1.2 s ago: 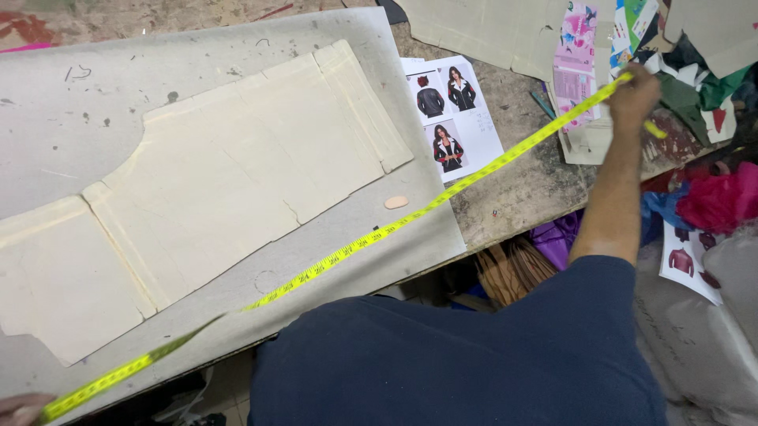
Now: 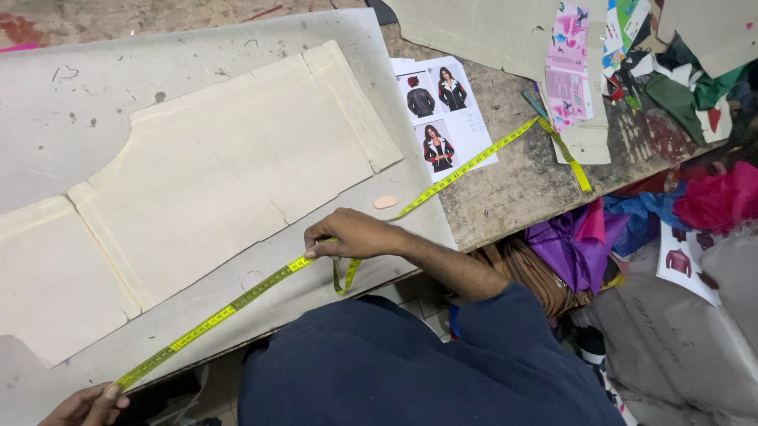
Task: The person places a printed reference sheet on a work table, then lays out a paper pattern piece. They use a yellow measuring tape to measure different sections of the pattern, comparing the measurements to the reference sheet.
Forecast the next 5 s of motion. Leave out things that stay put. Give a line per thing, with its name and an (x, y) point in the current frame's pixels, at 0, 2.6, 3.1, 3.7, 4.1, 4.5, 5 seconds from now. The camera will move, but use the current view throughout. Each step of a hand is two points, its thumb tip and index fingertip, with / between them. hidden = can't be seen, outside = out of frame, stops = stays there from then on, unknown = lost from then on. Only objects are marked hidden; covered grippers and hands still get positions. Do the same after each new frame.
yellow measuring tape: (306, 260) (376, 240) (403, 203) (296, 219) (252, 209) (252, 220) (263, 221)
printed jacket reference sheet: (445, 120) (451, 101) (449, 113) stops
left hand: (115, 378)/(114, 384) (183, 267)/(174, 261) (245, 274)/(242, 272) (65, 331)/(59, 333) (44, 344)/(38, 339) (78, 339)/(61, 324) (163, 293)/(104, 302)
right hand: (308, 259)/(315, 254) (438, 164)/(438, 141) (316, 238)/(308, 244) (263, 217)/(270, 223) (265, 193)/(274, 199) (272, 210)/(282, 208) (277, 212)/(285, 211)

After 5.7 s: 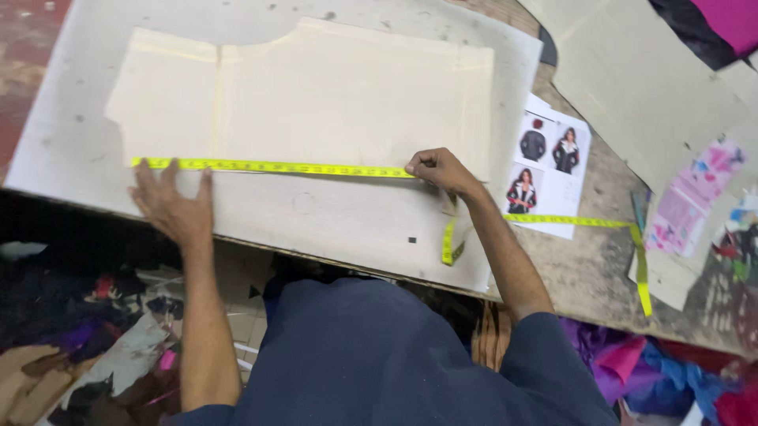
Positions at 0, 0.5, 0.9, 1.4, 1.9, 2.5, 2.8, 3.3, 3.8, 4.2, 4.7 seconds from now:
yellow measuring tape: (397, 173) (403, 174) (406, 174) (392, 174) (408, 174) (420, 175) (442, 176) (463, 179) (474, 179) (471, 179) (460, 183)
printed jacket reference sheet: (546, 173) (546, 173) (546, 173) (546, 173) (546, 173) (546, 173) (546, 173) (562, 176) (555, 174) (548, 172) (547, 168)
left hand: (210, 169)/(174, 157) (207, 176)/(176, 165) (199, 184)/(169, 170) (191, 191)/(161, 176) (194, 179)/(170, 166) (411, 206)/(411, 179) (421, 210)/(416, 179) (440, 205)/(430, 183) (447, 204)/(437, 181) (445, 205)/(436, 181) (438, 204)/(427, 183)
right hand: (407, 170)/(409, 175) (465, 172)/(476, 173) (465, 172)/(476, 169) (462, 186)/(453, 174) (458, 199)/(450, 177) (451, 200)/(447, 178) (480, 211)/(477, 185) (543, 254)/(541, 240) (567, 236)/(577, 214) (561, 234)/(571, 209) (563, 232)/(579, 206)

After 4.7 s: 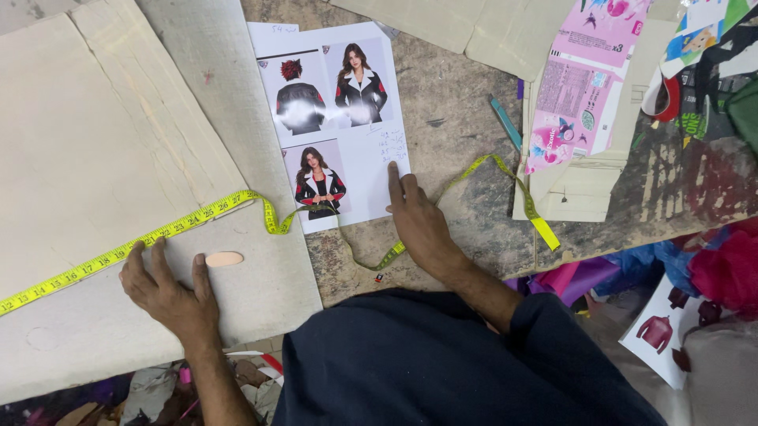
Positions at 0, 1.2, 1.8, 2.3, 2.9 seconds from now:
yellow measuring tape: (231, 202) (198, 215) (197, 218) (151, 242) (128, 247)
printed jacket reference sheet: (335, 127) (351, 118) stops
oval peach tailor's chalk: (224, 259) (224, 259) (237, 241) (189, 217) (160, 221)
left hand: (204, 255)/(163, 246) (213, 252)/(186, 228) (197, 260)/(172, 236) (169, 279)/(150, 249) (154, 281)/(132, 247)
right hand: (390, 207)/(396, 166) (393, 200)/(393, 156) (250, 261)/(229, 246) (182, 240)/(178, 219) (149, 241)/(141, 217)

